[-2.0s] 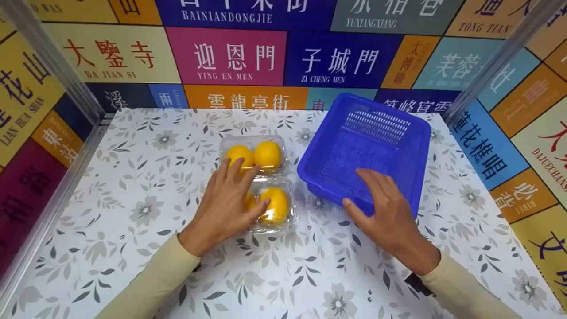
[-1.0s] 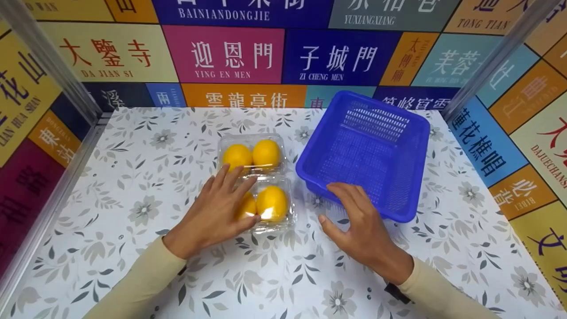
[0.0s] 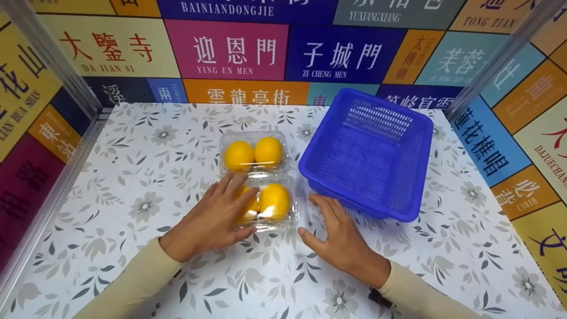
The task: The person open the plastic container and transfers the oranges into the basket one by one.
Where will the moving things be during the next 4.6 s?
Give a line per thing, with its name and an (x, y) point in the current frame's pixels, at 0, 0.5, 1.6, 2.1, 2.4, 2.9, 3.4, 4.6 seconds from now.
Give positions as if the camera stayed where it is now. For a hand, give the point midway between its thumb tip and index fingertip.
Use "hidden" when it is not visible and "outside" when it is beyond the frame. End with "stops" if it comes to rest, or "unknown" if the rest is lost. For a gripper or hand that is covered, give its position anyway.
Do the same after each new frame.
right hand: (309, 208) (301, 211) (290, 206) (291, 205) (291, 205) (293, 206) (297, 208) (299, 208)

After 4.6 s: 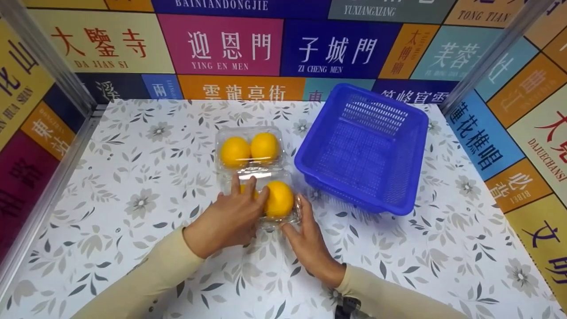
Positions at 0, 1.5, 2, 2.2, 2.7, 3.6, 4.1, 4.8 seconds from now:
clear plastic clamshell container: (264, 202) (265, 201) (264, 201) (264, 203) (262, 200) (260, 193) stops
left hand: (265, 203) (264, 201) (266, 200) (262, 193) (251, 162) (236, 141) (230, 138) (221, 134)

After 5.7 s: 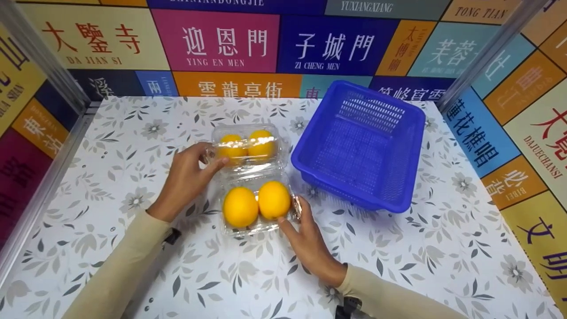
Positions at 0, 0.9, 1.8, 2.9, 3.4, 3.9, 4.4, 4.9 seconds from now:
left hand: (229, 151) (223, 148) (222, 184) (225, 194) stops
right hand: (291, 201) (288, 210) (288, 211) (290, 211) (294, 207) (287, 204) (272, 207) (259, 204)

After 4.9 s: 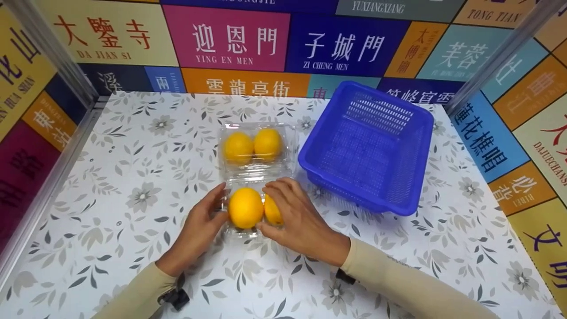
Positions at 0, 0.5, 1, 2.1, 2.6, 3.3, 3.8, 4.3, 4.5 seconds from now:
orange: (245, 207) (245, 207) (245, 207) (245, 202) (259, 204) (288, 191) (306, 178) (319, 163) (323, 161)
right hand: (265, 202) (254, 202) (250, 204) (249, 200) (262, 202) (290, 189) (308, 175) (323, 157) (327, 155)

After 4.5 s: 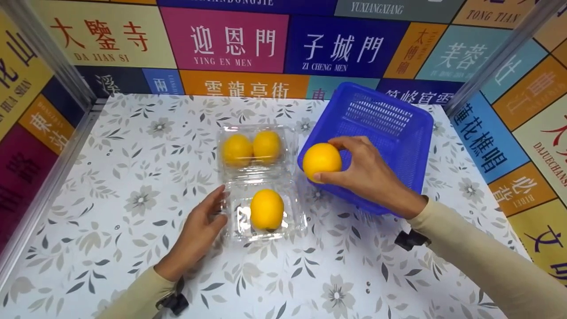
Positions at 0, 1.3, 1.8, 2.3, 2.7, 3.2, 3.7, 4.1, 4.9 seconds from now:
orange: (322, 163) (336, 153) (334, 156) (333, 161) (332, 166) (331, 168) (336, 170) stops
right hand: (326, 157) (340, 147) (338, 149) (335, 156) (335, 162) (332, 158) (327, 137) (309, 142) (275, 173)

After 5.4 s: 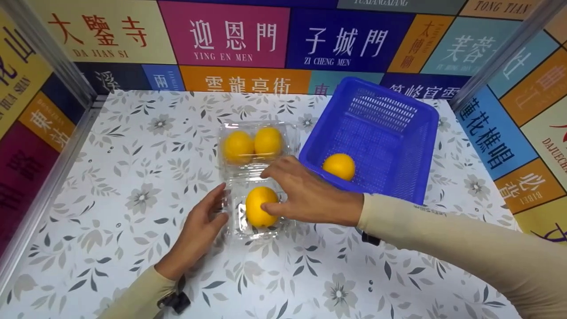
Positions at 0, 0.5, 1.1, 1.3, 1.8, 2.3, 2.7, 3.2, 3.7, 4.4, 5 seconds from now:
orange: (262, 206) (262, 206) (261, 207) (260, 207) (261, 206) (261, 205) (259, 203) (261, 203) (267, 195) (285, 171) (304, 149)
right hand: (267, 188) (265, 198) (263, 201) (263, 205) (263, 205) (263, 203) (262, 202) (265, 200) (271, 192) (287, 165) (306, 144)

